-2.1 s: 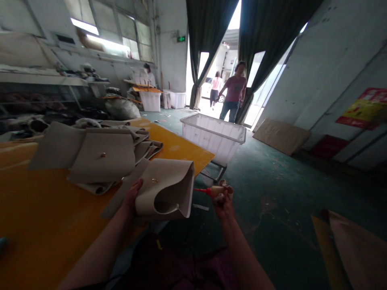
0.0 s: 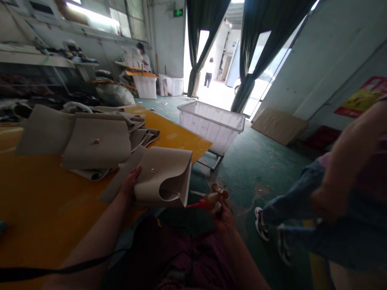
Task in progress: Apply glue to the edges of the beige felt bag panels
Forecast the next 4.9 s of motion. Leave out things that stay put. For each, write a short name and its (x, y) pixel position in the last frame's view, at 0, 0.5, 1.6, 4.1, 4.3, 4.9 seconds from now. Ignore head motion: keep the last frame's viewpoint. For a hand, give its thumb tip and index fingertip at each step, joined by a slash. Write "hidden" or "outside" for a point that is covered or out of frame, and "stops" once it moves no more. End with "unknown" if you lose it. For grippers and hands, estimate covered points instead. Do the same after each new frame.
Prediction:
beige felt bag with gold clasp: (160, 176) (156, 191) (155, 200) stops
red-tipped glue bottle with rag: (211, 201) (210, 210) (207, 228) hidden (211, 237) (210, 233)
left hand: (143, 168)/(148, 167) (137, 175)/(134, 178) (134, 189)/(132, 189) (129, 190)/(129, 189) stops
right hand: (218, 195)/(217, 193) (218, 205)/(218, 203) (214, 224)/(216, 216) unknown

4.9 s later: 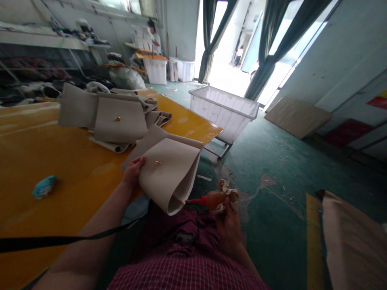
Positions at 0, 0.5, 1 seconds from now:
red-tipped glue bottle with rag: (216, 200) (219, 177) (221, 166)
right hand: (226, 198)/(225, 193) (227, 173)/(228, 173) (229, 163)/(227, 165)

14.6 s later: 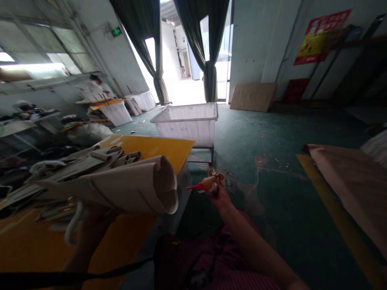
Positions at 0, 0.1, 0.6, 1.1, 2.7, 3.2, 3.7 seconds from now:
beige felt bag with gold clasp: (128, 187) (128, 183) (132, 188) (134, 192) (131, 194) stops
red-tipped glue bottle with rag: (209, 184) (206, 182) (195, 171) (192, 169) (196, 184) stops
left hand: (116, 213)/(112, 214) (115, 213)/(109, 217) (114, 211)/(113, 212) (114, 213)/(112, 210) (114, 216)/(108, 222) (114, 217)/(106, 225) (114, 217)/(108, 223)
right hand: (214, 177)/(213, 178) (211, 175)/(211, 176) (198, 165)/(201, 166) (194, 163)/(198, 164) (198, 175)/(202, 175) (199, 179)/(204, 178) (200, 180)/(204, 177)

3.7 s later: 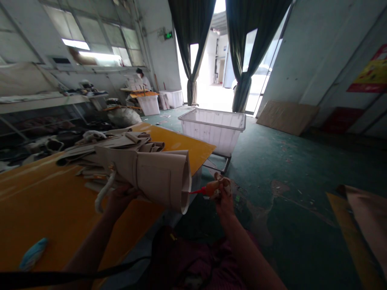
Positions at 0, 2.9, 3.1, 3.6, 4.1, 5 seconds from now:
beige felt bag with gold clasp: (155, 177) (136, 217) (139, 209) (147, 190) (150, 205) (146, 207)
red-tipped glue bottle with rag: (212, 188) (186, 223) (189, 235) (210, 232) (224, 203) (211, 200)
left hand: (139, 192)/(133, 196) (135, 204)/(134, 210) unknown
right hand: (220, 184)/(222, 184) (195, 207)/(195, 205) (196, 224)/(197, 217) (217, 221)/(217, 213) (231, 198)/(227, 197) (216, 194)/(218, 195)

